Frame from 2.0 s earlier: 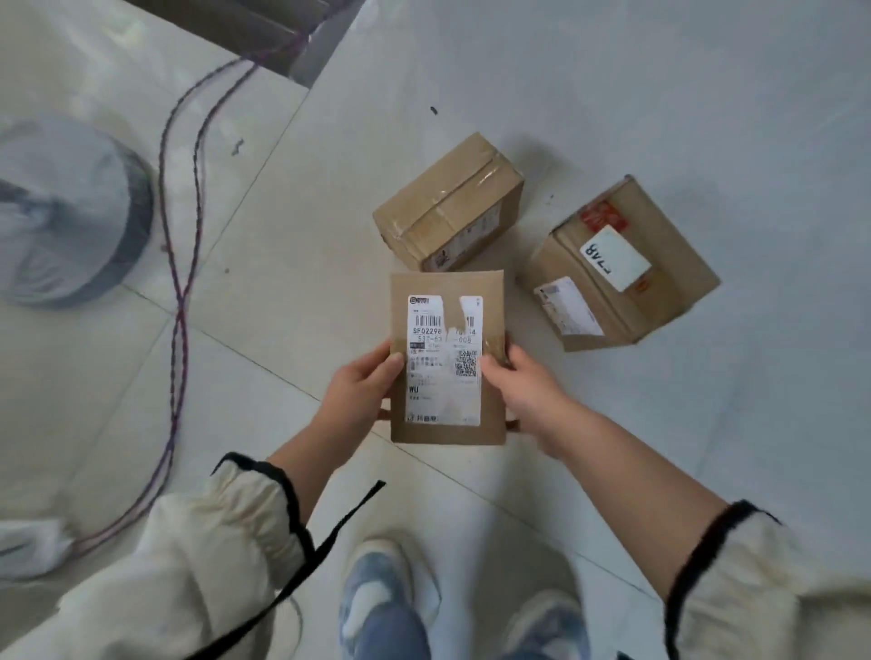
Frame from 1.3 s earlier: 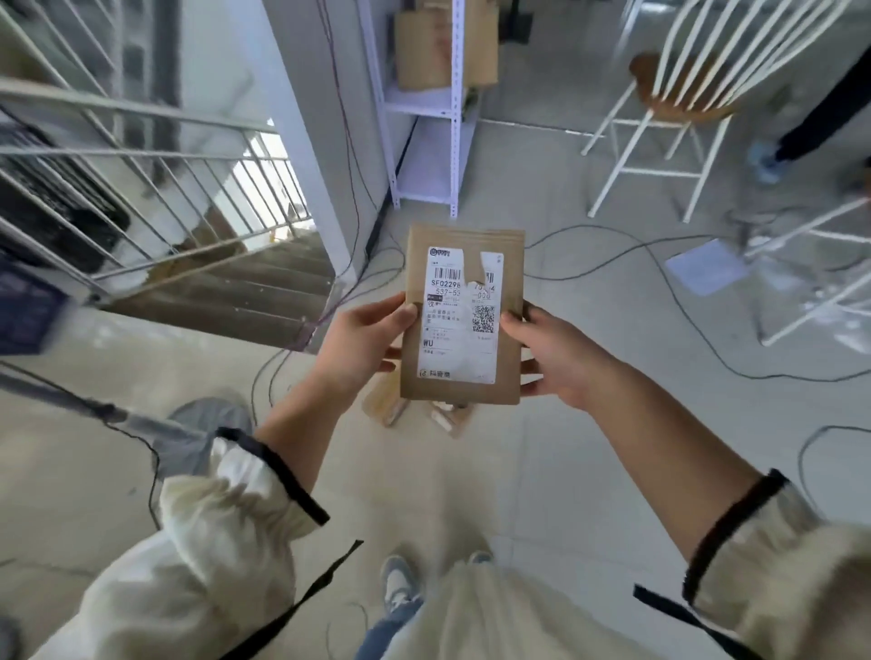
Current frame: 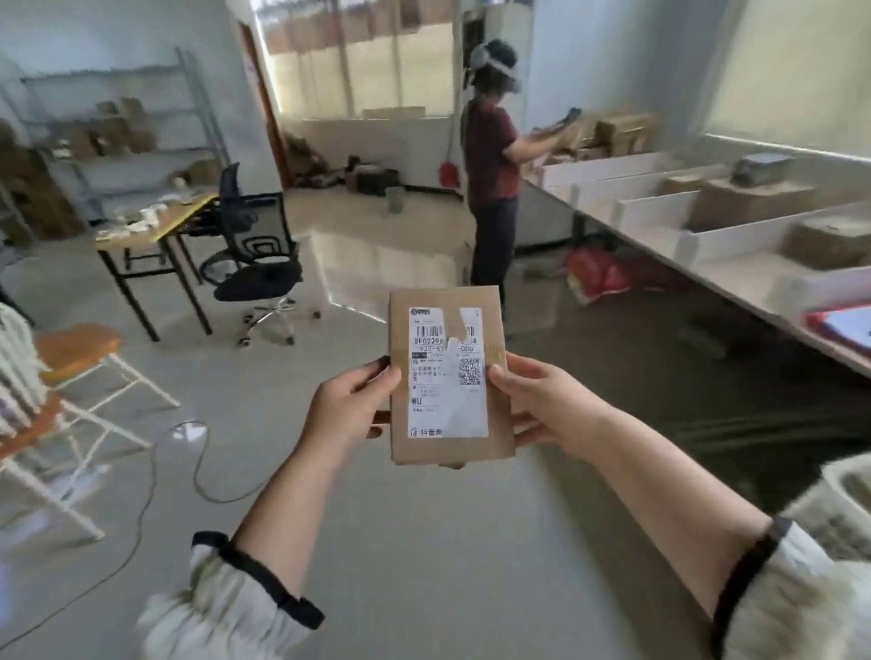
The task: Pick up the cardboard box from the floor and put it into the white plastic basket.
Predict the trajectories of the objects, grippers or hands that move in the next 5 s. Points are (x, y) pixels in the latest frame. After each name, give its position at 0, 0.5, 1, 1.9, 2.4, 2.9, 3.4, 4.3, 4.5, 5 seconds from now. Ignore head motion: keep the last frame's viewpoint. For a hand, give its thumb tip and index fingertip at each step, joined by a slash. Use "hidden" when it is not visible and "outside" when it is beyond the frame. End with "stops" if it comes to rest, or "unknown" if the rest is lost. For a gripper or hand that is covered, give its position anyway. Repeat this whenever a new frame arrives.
small cardboard box with torn QR-code label: (450, 376) outside outside outside outside outside outside hidden hidden hidden
left hand: (395, 365)/(401, 354) outside outside outside outside outside outside (602, 412)/(566, 386) (421, 479)/(387, 458) outside
right hand: (488, 368)/(478, 354) outside outside outside outside outside outside (646, 385)/(642, 368) (475, 445)/(474, 420) outside

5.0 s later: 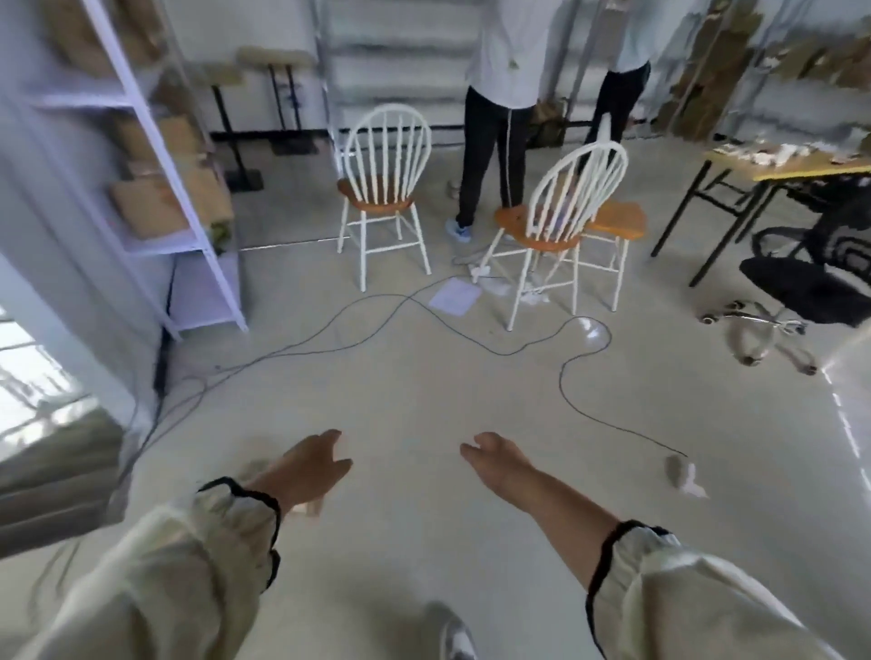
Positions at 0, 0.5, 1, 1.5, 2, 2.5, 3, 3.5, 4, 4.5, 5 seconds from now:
wide cardboard box with yellow-cornered label: hidden (292, 479) (292, 479) (285, 472) (299, 493) stops
left hand: (348, 462)/(335, 433) (244, 528)/(222, 523) (278, 491)/(258, 485) (268, 491)/(268, 487) (282, 486)/(277, 498) (282, 485)/(274, 499) (270, 493)/(262, 516) (278, 496)/(272, 512) (269, 491)/(271, 517) (290, 502)/(288, 506) (287, 496)/(284, 499)
right hand: (461, 444)/(473, 435) (365, 448)/(374, 458) (323, 479)/(336, 471) (298, 448)/(303, 467) (307, 480)/(309, 488) (307, 482)/(309, 487) (321, 462)/(334, 455) (327, 486)/(328, 487) (325, 476)/(331, 471) (321, 488)/(319, 487) (319, 484)/(315, 486)

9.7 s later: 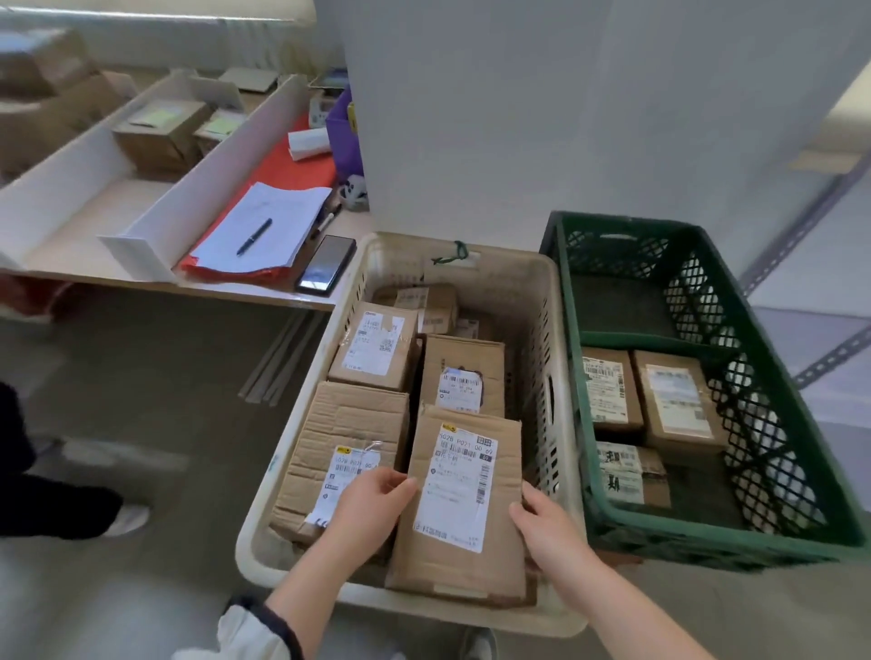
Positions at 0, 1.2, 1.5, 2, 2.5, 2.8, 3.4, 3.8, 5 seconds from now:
wide cardboard box with yellow-cornered label: (461, 501) (449, 492) (447, 504) (445, 511) (442, 521) (442, 521) hidden hidden hidden
left hand: (416, 474)/(414, 477) (402, 459)/(396, 482) (400, 482)/(389, 501) (402, 494)/(390, 495) (334, 512)/(338, 519) outside unknown
right hand: (512, 501)/(491, 488) (501, 481)/(478, 473) (490, 509)/(472, 486) (487, 517)/(471, 501) (412, 439)/(409, 404) (140, 615)/(127, 567) unknown

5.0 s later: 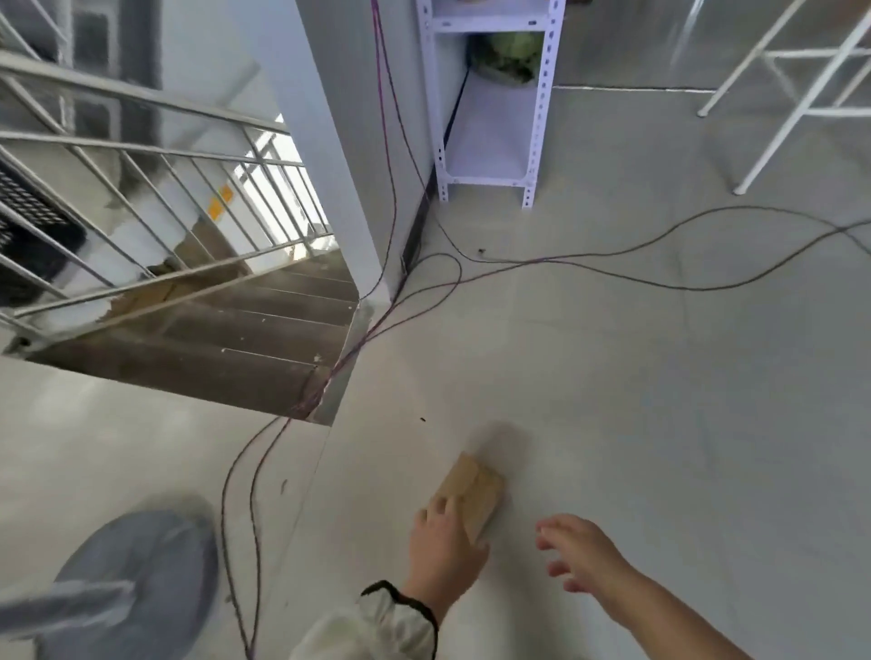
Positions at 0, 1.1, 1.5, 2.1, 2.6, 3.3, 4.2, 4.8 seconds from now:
taped cardboard box with orange-logo 7786 label: (467, 498) (475, 498) (476, 497) (476, 502) (624, 401) hidden hidden hidden
left hand: (486, 538)/(460, 497) (461, 506)/(452, 493) (441, 499)/(451, 507) (443, 500)/(458, 498) (544, 373)/(540, 333) unknown
right hand: (545, 539)/(534, 543) (497, 505)/(495, 500) (499, 496)/(497, 480) (502, 499)/(491, 484) (784, 378)/(738, 306) unknown

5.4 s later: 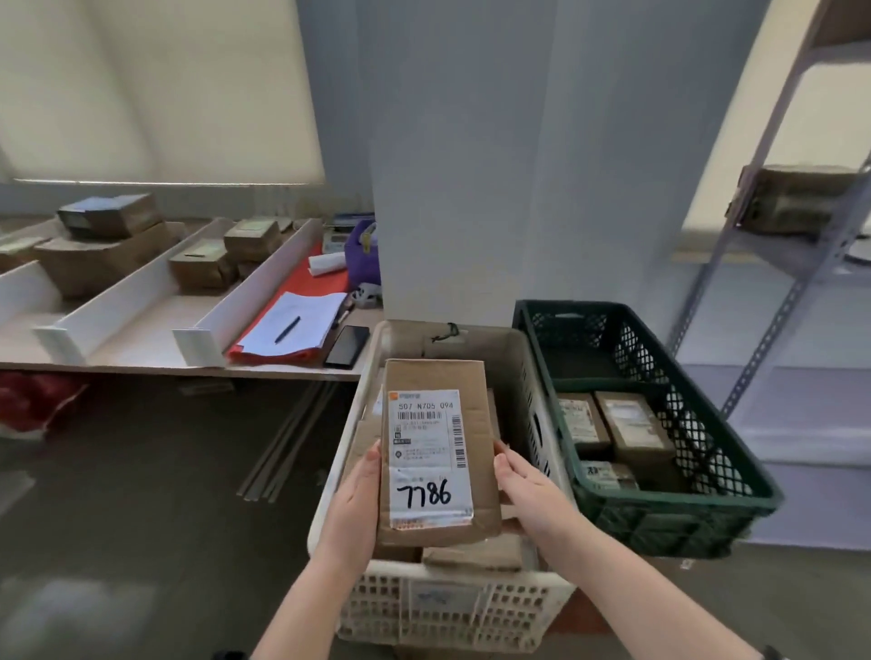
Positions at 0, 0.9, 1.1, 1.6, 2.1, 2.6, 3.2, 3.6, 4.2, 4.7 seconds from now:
wide cardboard box with yellow-cornered label: (476, 551) (476, 551) (476, 551) (476, 551) (476, 551) (476, 551) (476, 551) (476, 551) (476, 551) (469, 450)
taped cardboard box with orange-logo 7786 label: (438, 452) (460, 334) (448, 317) (417, 348) (413, 359) (419, 354) stops
left hand: (377, 452)/(409, 447) (437, 327)/(448, 338) (430, 326)/(437, 334) (416, 357)/(414, 368) (412, 365)/(406, 377) (424, 343)/(416, 345) (429, 359)/(425, 350) (422, 432)/(418, 414) (418, 438)/(412, 431) (457, 458)/(447, 439)
right hand: (495, 452)/(482, 429) (490, 343)/(484, 337) (469, 307)/(460, 316) (426, 335)/(425, 335) (419, 341)/(419, 343) (429, 323)/(432, 321) (476, 375)/(481, 372) (482, 456)/(492, 446) (486, 458)/(488, 449) (485, 467)/(468, 492)

